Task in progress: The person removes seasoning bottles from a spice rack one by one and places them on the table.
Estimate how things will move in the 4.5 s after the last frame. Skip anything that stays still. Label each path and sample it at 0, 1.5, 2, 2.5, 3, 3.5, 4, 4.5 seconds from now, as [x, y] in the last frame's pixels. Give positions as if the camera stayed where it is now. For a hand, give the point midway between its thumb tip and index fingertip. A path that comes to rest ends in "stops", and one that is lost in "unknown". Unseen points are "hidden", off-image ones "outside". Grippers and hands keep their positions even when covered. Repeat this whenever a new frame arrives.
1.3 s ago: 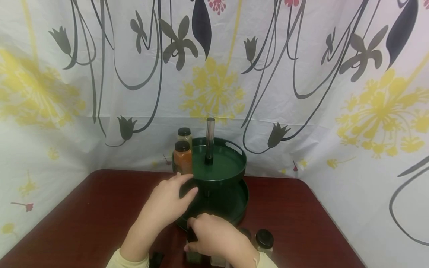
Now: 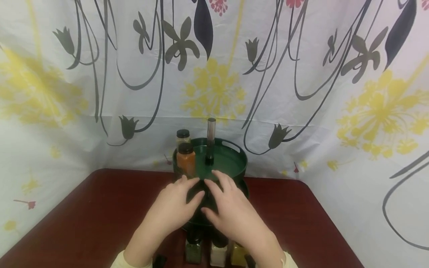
orange spice bottle with black cap: [186, 161] [186, 161] [186, 161] [204, 166] [203, 166] [203, 166] [204, 162] [188, 200]
left hand: [206, 186] [185, 173] [185, 174] [185, 173] [186, 173] [186, 174] [185, 172] [181, 169]
right hand: [208, 196] [234, 184] [230, 175] [207, 153] [200, 156] [199, 159] [204, 153] [188, 191]

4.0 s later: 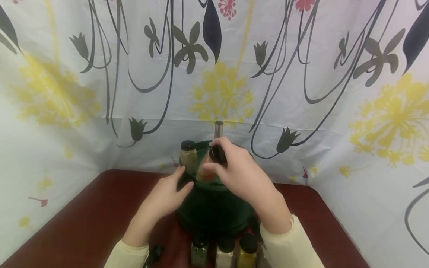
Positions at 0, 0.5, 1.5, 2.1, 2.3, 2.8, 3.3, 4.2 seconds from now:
orange spice bottle with black cap: [210, 165] [194, 203] [174, 236] [175, 243] stops
right hand: [211, 156] [195, 194] [175, 229] [175, 237] [175, 238] [176, 237] [175, 238] [178, 243]

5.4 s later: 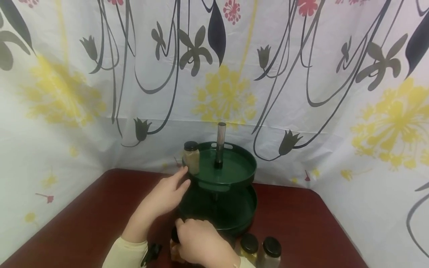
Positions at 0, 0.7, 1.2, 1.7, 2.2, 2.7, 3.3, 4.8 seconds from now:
beige spice bottle with black cap: [191, 158] [191, 158] [191, 158] [191, 158] [191, 158] [191, 158] [191, 158] [203, 164]
left hand: [192, 174] [195, 175] [201, 180] [196, 177] [190, 173] [193, 175] stops
right hand: [178, 241] [181, 229] [206, 199] [208, 201] [219, 193] [226, 187] [221, 179] [198, 160]

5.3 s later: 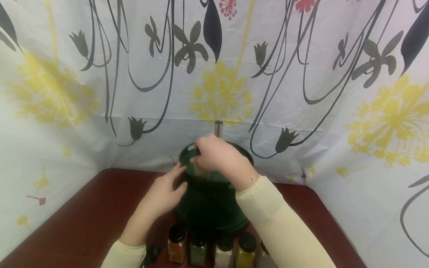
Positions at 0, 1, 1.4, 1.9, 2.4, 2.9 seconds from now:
beige spice bottle with black cap: [200, 162] [186, 168] [166, 192] [155, 218] [150, 244] [152, 246]
left hand: [190, 174] [174, 164] [159, 158] [155, 179] [145, 200] [143, 204]
right hand: [196, 159] [179, 158] [160, 179] [159, 208] [149, 240] [152, 245]

